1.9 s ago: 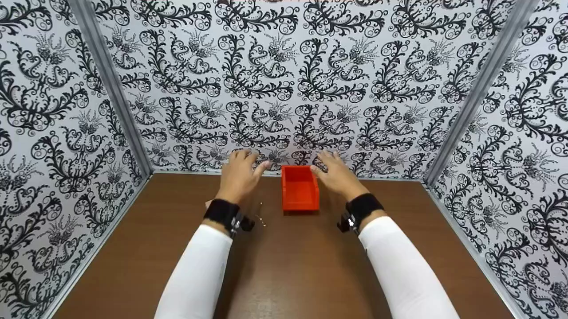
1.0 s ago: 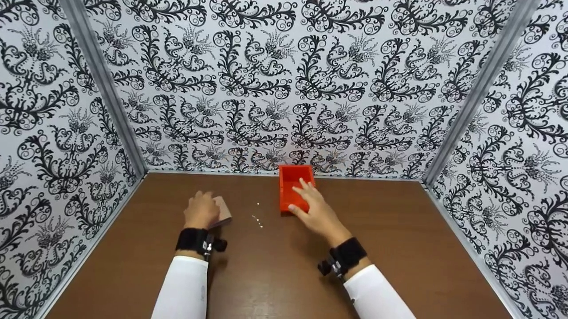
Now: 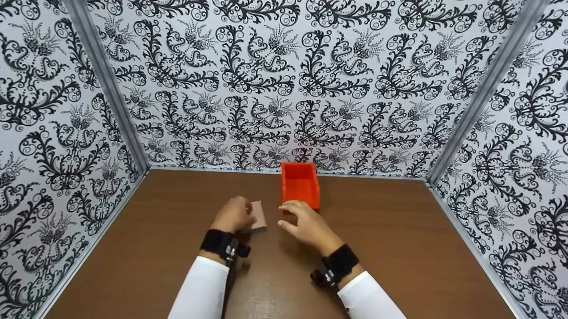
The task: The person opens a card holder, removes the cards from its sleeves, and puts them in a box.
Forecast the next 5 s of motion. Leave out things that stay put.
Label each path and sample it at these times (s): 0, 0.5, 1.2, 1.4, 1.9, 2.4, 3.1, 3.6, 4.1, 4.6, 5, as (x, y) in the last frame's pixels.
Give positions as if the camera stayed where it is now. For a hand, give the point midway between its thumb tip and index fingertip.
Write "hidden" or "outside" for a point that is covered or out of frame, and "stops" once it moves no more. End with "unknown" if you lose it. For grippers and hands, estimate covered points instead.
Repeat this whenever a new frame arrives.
pink card holder with clear sleeves: (255, 216) (281, 234) (292, 245) (291, 244) stops
left hand: (254, 219) (278, 235) (291, 243) (291, 242) (289, 238) (288, 239) (288, 239) (287, 240) (285, 240) (276, 235) (273, 236)
right hand: (281, 218) (284, 230) (299, 252) stops

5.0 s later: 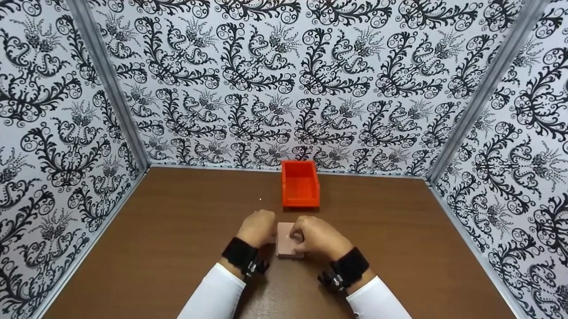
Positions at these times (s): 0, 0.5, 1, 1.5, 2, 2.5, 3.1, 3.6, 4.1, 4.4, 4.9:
pink card holder with clear sleeves: (288, 240) (285, 240) (285, 240) (289, 241) (295, 241) (304, 240) stops
black VIP card: hidden hidden hidden (284, 244) (291, 240) (292, 239) (293, 240) stops
left hand: (273, 233) (274, 236) (275, 236) (277, 236) (281, 239) (283, 238) (286, 238) (288, 245) stops
right hand: (296, 248) (286, 249) (282, 242) (287, 241) (306, 231) (324, 237) (326, 242) (323, 240) (307, 236) stops

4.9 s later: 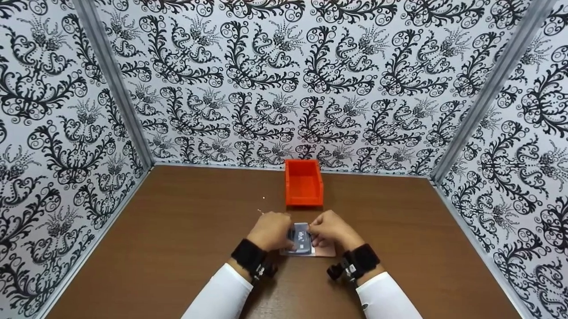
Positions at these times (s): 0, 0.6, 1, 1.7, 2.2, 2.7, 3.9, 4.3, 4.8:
black VIP card: (301, 238) (301, 237) (305, 237) (305, 237) (315, 230) (318, 215) (299, 194) (299, 198) (298, 193)
right hand: (309, 235) (310, 234) (313, 231) (311, 234) (321, 229) (320, 213) (308, 197) (306, 202) (302, 202)

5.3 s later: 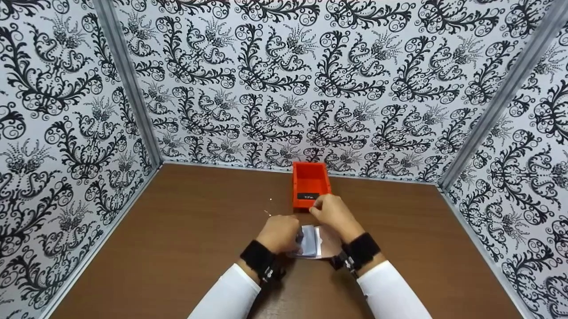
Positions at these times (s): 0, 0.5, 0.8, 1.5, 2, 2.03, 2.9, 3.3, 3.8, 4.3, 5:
right hand: (314, 214) (319, 231) (321, 235) (323, 236) (323, 235) (323, 235) (316, 242) (317, 245) (318, 240) (328, 230) (337, 243)

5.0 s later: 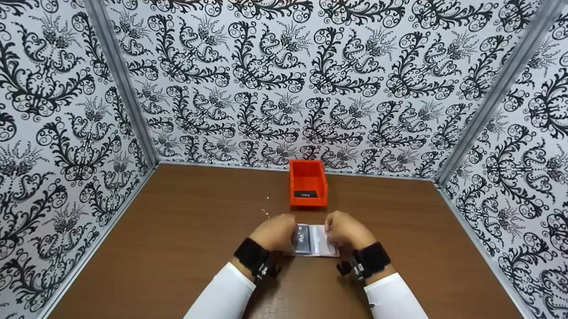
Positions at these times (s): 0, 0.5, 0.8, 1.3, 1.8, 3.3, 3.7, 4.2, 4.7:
black VIP card: (301, 238) (302, 237) (301, 237) (301, 237) (304, 236) (307, 236) (307, 235) (307, 236) (319, 231)
right hand: (334, 240) (334, 239) (323, 236) (317, 233) (317, 234) (316, 231) (313, 232) (312, 234) (324, 229)

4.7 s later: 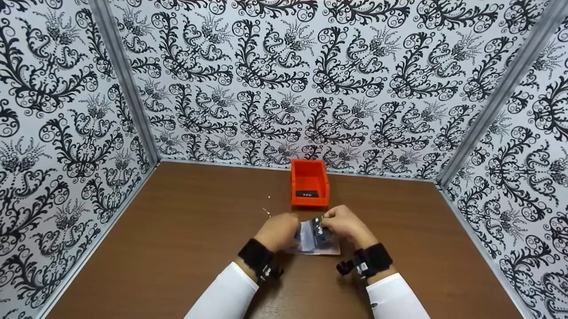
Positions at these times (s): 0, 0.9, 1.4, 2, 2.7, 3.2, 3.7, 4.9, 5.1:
black VIP card: (320, 231) (310, 194) stops
right hand: (326, 229) (320, 200) (321, 198) (315, 199) (309, 201) (314, 207) (321, 228) stops

